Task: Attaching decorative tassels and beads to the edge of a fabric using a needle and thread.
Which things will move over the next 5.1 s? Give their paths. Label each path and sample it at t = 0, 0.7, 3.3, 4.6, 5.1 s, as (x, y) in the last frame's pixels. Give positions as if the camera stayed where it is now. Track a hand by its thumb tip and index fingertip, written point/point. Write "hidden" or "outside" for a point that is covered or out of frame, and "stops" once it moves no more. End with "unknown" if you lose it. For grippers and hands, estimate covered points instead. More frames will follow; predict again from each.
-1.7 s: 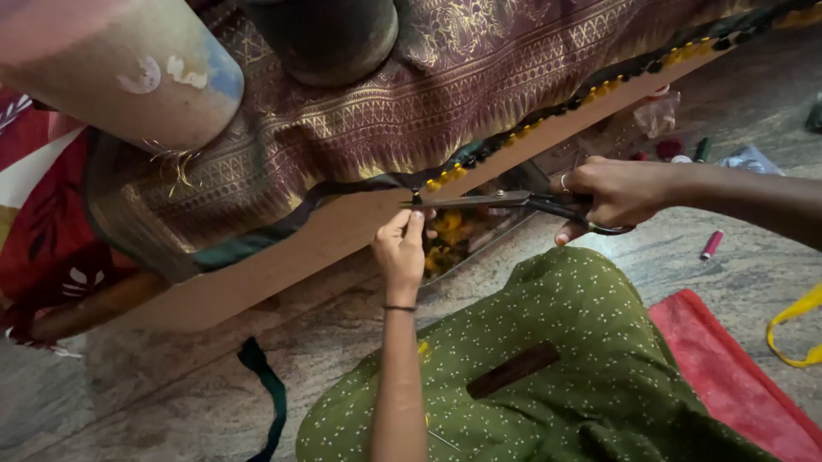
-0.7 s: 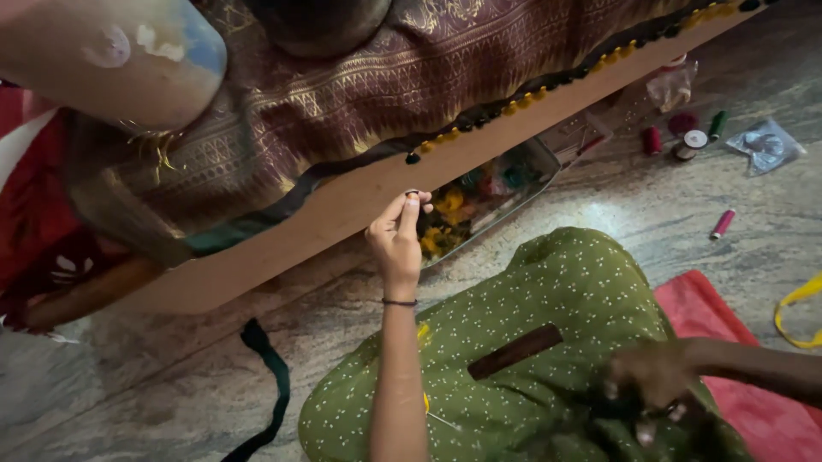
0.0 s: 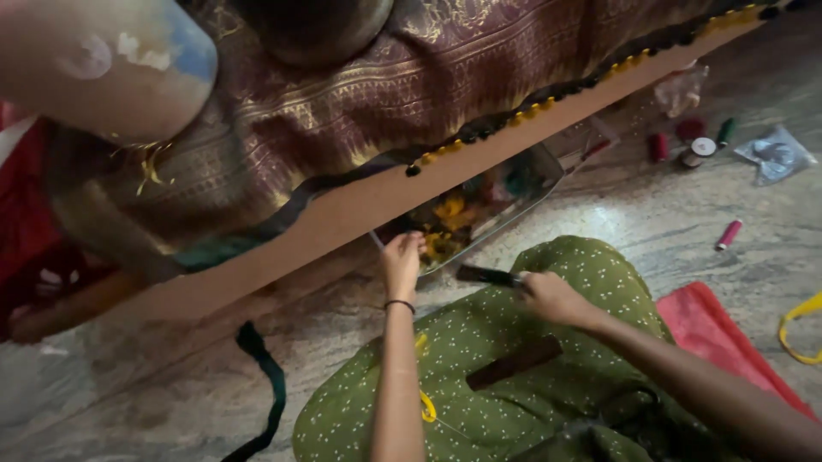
large black-handled scissors: (601, 424) (601, 424) (601, 424) (594, 448) (623, 426)
dark green thread bundle with needle: (491, 276) (569, 287) stops
maroon and gold saree with tasselled edge: (383, 100) (383, 100) (425, 110) (427, 129) (431, 128)
left hand: (412, 231)/(421, 234) (411, 188)/(414, 183) (421, 201)/(458, 186) (436, 188)/(431, 178) (436, 201)/(433, 194)
right hand: (522, 293)/(522, 290) (618, 297)/(619, 274) outside outside/(670, 449) (666, 429)/(652, 413)

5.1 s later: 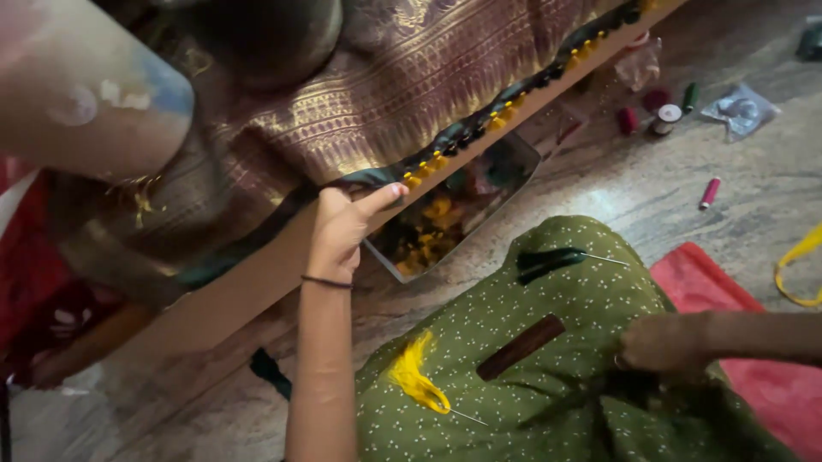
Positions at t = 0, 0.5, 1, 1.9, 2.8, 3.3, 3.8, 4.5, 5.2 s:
large black-handled scissors: (614, 376) (526, 193) (520, 173) (509, 169) (522, 172) (513, 173) (522, 174) (521, 183) (518, 185)
maroon and gold saree with tasselled edge: (372, 115) (349, 117) stops
right hand: (657, 373)/(643, 361) (583, 217)/(572, 193) (577, 201)/(562, 160) (559, 193)/(540, 151) (576, 195)/(565, 160) (561, 197)/(546, 163) (571, 198)/(557, 154) (569, 206)/(558, 175) (566, 205)/(572, 187)

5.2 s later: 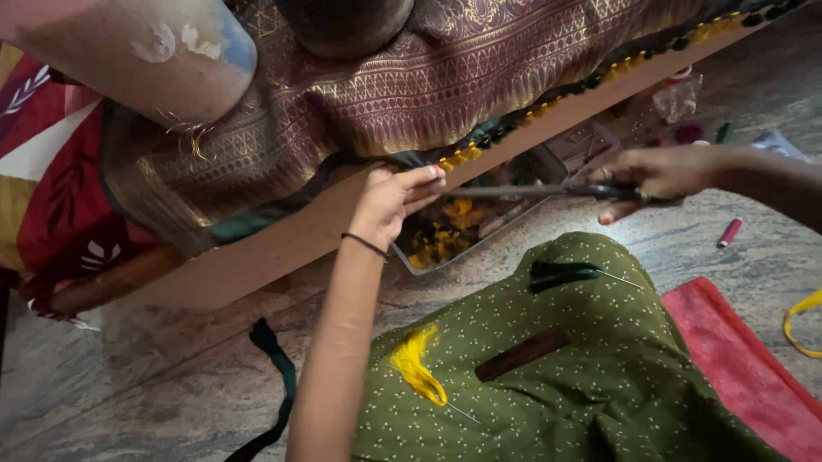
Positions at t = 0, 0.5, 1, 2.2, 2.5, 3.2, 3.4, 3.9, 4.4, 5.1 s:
large black-handled scissors: (563, 190) (609, 376) (601, 391) stops
maroon and gold saree with tasselled edge: (406, 96) (399, 94) (392, 87) (398, 86) (399, 85) (400, 86) (399, 83) (411, 76) (426, 76) (432, 80)
left hand: (431, 168)/(436, 168) (426, 155)/(436, 166) (426, 169)/(436, 169) (434, 153)/(444, 162) (431, 171)/(442, 165) (418, 161)/(411, 146) (476, 128)/(483, 106) (461, 176)/(452, 163) (468, 154)/(454, 156) (463, 157)/(460, 161)
right hand: (606, 217)/(612, 203) (643, 398)/(626, 388) (501, 254)/(502, 252) (473, 210)/(471, 210) (451, 165)/(447, 158) (445, 162)/(435, 173) (442, 161)/(426, 163) (469, 170)/(468, 173) (477, 176)/(486, 175) (659, 392)/(653, 387)

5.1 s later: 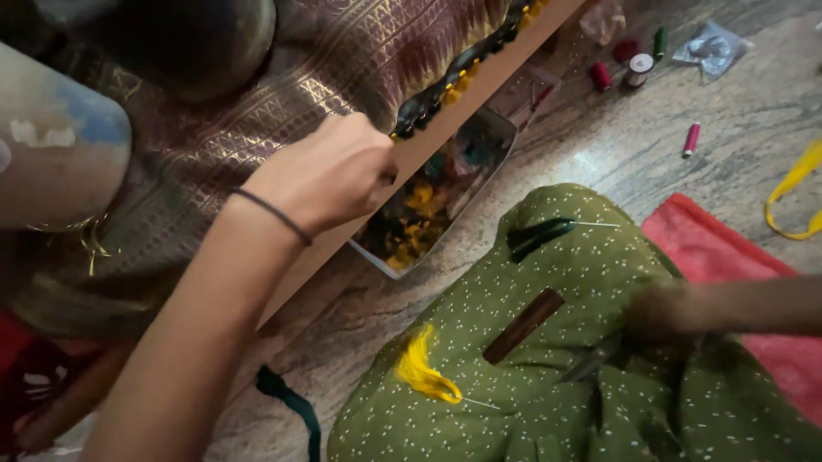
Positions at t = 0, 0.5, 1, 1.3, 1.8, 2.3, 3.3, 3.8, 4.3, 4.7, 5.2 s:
large black-handled scissors: (609, 349) (600, 343) (481, 178) (448, 169) (450, 162) (459, 160) (465, 155) (459, 164) (463, 160) (454, 166) (466, 162)
maroon and gold saree with tasselled edge: (308, 100) (279, 85) (270, 76) (273, 76) (272, 79) (274, 79) (273, 81) (274, 82) (276, 87) stops
left hand: (368, 172)/(368, 176) (329, 152)/(342, 139) (285, 137)/(305, 132) (286, 136)/(305, 129) (293, 140)/(311, 134) (293, 138)/(309, 131) (294, 145)/(312, 139) (298, 150)/(315, 138) (299, 154)/(316, 147) stops
right hand: (643, 338)/(637, 333) (667, 338)/(658, 326) (515, 265)/(538, 233) (492, 251)/(517, 217) (492, 233)/(520, 211) (501, 224)/(519, 204) (505, 235)/(533, 205) (510, 239)/(523, 208) (511, 236)/(534, 210) (504, 239)/(526, 213) (513, 234)/(537, 214)

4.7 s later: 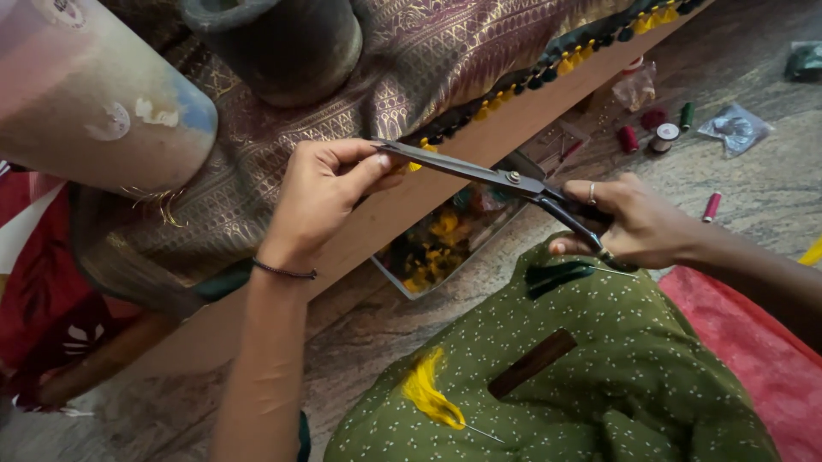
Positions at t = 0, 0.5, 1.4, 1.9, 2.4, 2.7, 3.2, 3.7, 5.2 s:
maroon and gold saree with tasselled edge: (378, 99) (379, 99) (379, 104) (382, 106) (382, 105) (383, 107) (384, 108) (386, 109) (391, 111)
right hand: (555, 253)/(575, 232) (562, 250)/(584, 234) (566, 245)/(583, 227) (558, 251)/(564, 221) (560, 242)/(578, 224) (565, 250)/(575, 220) (562, 245)/(577, 222) (573, 246)/(594, 223) (578, 236)/(589, 214)

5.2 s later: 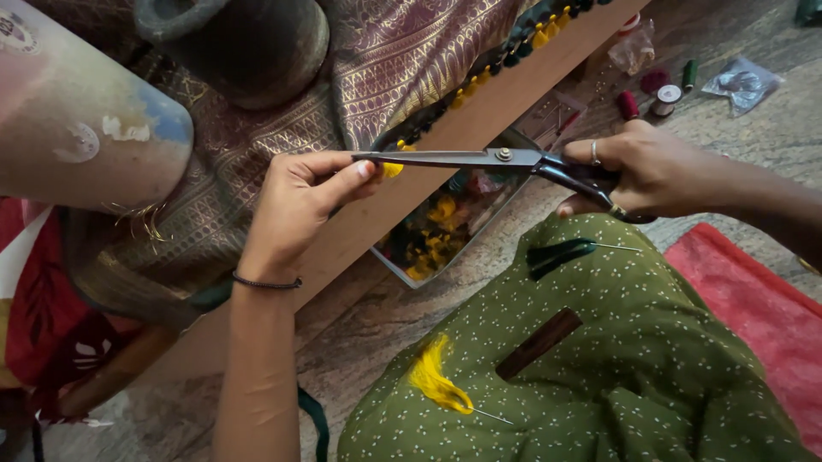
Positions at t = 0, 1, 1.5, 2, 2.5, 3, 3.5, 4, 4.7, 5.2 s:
large black-handled scissors: (506, 158) (493, 201) (485, 199) (486, 199) (501, 190) (493, 191) (491, 193) (496, 186) (493, 177) (493, 178)
maroon and gold saree with tasselled edge: (356, 105) (347, 101) (341, 101) stops
left hand: (364, 168)/(376, 161) (345, 153)/(357, 142) (341, 157)/(354, 150) (342, 158)/(353, 148) (341, 160)/(351, 148) (341, 158)/(350, 141) (336, 162)/(344, 145) (337, 164)/(347, 151) stops
right hand: (564, 219)/(575, 194) (524, 286)/(544, 259) (518, 281)/(537, 260) (521, 275)/(536, 258) (536, 270)/(547, 256) (530, 268)/(534, 231) (528, 261)/(539, 234) (541, 269)/(546, 229) (538, 245)/(560, 222) (544, 253)/(560, 225)

